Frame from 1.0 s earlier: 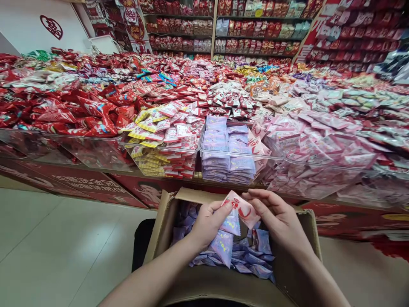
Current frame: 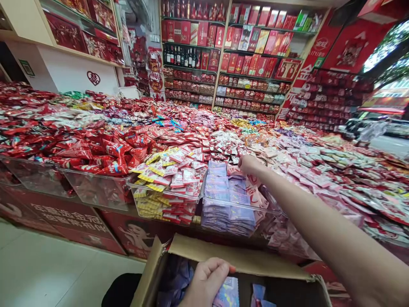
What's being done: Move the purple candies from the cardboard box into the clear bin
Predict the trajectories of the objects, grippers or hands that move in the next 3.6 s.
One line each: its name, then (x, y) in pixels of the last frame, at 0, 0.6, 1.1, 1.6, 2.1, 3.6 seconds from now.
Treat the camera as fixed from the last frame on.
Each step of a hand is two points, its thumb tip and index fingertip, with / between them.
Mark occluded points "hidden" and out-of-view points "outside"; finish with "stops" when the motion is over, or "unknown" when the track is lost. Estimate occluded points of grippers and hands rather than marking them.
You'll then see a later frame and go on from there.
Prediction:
pink and red candy packet: (250, 189) (240, 175) stops
pink and red candy packet: hidden hidden hidden (215, 299) (256, 266) (248, 257)
purple candy packet: outside outside (172, 293) outside outside hidden
purple candy packet: (227, 293) (219, 289) (186, 254) (195, 290) (235, 296) (226, 301)
left hand: (229, 265)/(234, 274) (221, 257)/(224, 264) (184, 232)/(193, 234) (202, 267)/(206, 249) (247, 260)/(250, 276) (226, 265)/(238, 277)

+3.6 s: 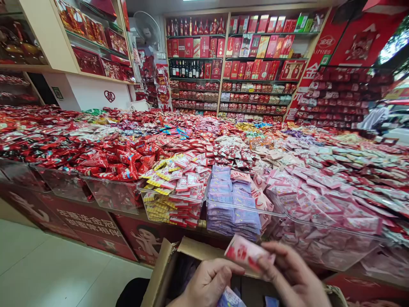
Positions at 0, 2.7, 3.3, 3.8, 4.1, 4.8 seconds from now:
pink and red candy packet: (248, 254) (246, 185) stops
purple candy packet: (230, 299) (200, 283) (203, 301) (216, 301) hidden hidden
left hand: (229, 264)/(243, 278) (211, 250)/(223, 260) (215, 259)/(227, 273) (233, 284)/(243, 297) unknown
right hand: (267, 249)/(267, 233) outside/(216, 300) unknown

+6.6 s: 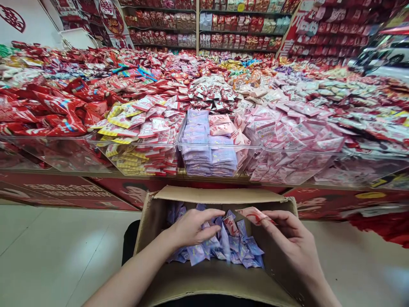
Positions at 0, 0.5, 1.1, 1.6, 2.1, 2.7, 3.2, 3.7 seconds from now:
pink and red candy packet: (254, 215) (222, 220) (221, 231) (225, 119) (216, 130) (221, 132) stops
pink and red candy packet: (231, 226) (231, 226) (231, 226) (231, 226) (231, 226) (231, 225) (222, 223) (219, 223)
purple candy packet: (196, 252) (198, 257) hidden hidden hidden (181, 256) (188, 255) (194, 258)
left hand: (218, 230)/(225, 215) (217, 214)/(219, 228) (222, 245)/(224, 248) (216, 228)/(220, 232) (216, 226)/(218, 229) (194, 231)/(196, 226) (208, 231)/(209, 217) (219, 223)/(216, 233)
right hand: (263, 223)/(263, 217) (230, 224)/(231, 222) (227, 218)/(222, 213) (229, 122)/(226, 123) (221, 130)/(219, 132) (241, 237)/(237, 234) (225, 224)/(226, 229) (222, 234)/(219, 231)

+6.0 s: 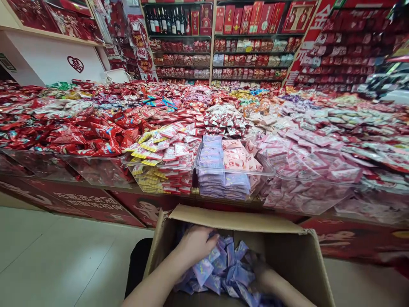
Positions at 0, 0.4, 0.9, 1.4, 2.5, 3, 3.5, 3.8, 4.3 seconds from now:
pink and red candy packet: hidden hidden hidden hidden (229, 262) (247, 243) (267, 198) (242, 159) (238, 175)
pink and red candy packet: hidden hidden hidden hidden hidden (235, 236) (227, 235) stops
purple candy packet: (203, 270) (194, 266) (169, 267) (168, 266) (194, 283) (212, 281) (204, 272) (201, 272) (201, 265)
purple candy packet: hidden hidden (190, 264) (189, 258) (210, 276) (228, 264) (219, 255) (216, 257) (216, 254)
left hand: (218, 234)/(218, 231) (209, 236)/(206, 231) (209, 243)/(216, 241) (206, 235)/(212, 231) (225, 253)/(218, 264) (236, 233)/(234, 246) (227, 224)/(225, 240) (223, 224)/(221, 241) (222, 225)/(222, 242)
right hand: (256, 282)/(243, 251) (245, 257)/(242, 239) (205, 257)/(203, 256) (234, 249)/(233, 250) (227, 255)/(224, 256) (254, 240)/(251, 233) (275, 204)/(273, 194) (249, 153)/(246, 155) (247, 165)/(244, 167)

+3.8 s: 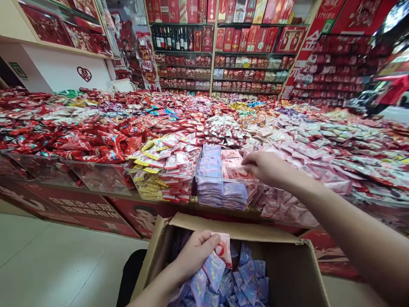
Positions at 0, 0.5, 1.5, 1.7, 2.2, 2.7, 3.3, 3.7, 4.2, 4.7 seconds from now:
pink and red candy packet: (240, 171) (237, 186) stops
pink and red candy packet: (222, 248) (222, 247) (240, 231) (239, 239) (233, 157) stops
purple candy packet: (199, 286) (198, 278) (213, 291) (207, 298) (198, 282) (198, 277) (213, 257) (236, 234) (233, 235) (224, 223)
purple candy packet: (214, 269) (214, 267) (229, 270) (224, 278) (213, 269) (213, 266) (218, 235) (219, 209) (217, 222) (214, 225)
left hand: (221, 235)/(219, 253) (220, 236)/(220, 254) (236, 236)/(240, 248) (233, 242)/(236, 256) (218, 232)/(221, 241) (219, 233)/(222, 242) (213, 212)/(217, 215) (214, 203)/(218, 201) (220, 226)/(217, 212) (224, 232)/(219, 213)
right hand: (247, 165)/(244, 167) (245, 176)/(242, 178) (248, 229)/(247, 222) (245, 236)/(243, 231) (241, 152)/(237, 150) (238, 156)/(234, 155) (213, 270)/(224, 226) (247, 233)/(249, 216) (246, 248)/(248, 244) (234, 266)/(227, 257)

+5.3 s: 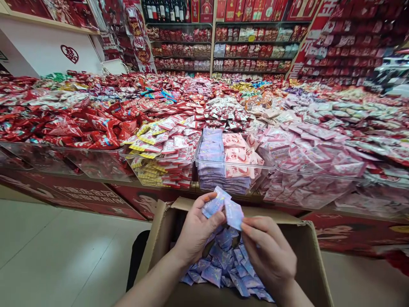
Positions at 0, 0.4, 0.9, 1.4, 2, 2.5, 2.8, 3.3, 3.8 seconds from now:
purple candy packet: (233, 213) (238, 210) (235, 207) (220, 180) (206, 153) (207, 160) stops
purple candy packet: (215, 203) (223, 198) (219, 194) (202, 190) (203, 194) (207, 197) (212, 203) (220, 200) (238, 130)
left hand: (223, 211)/(216, 195) (232, 211)/(226, 192) (229, 208)/(222, 189) (207, 196)/(207, 187) (207, 199)/(207, 188) (208, 198)/(204, 186) (215, 203)/(212, 188) (221, 209)/(215, 195) (201, 194)/(203, 187)
right hand: (243, 235)/(239, 229) (243, 213)/(244, 211) (243, 213)/(243, 216) unknown

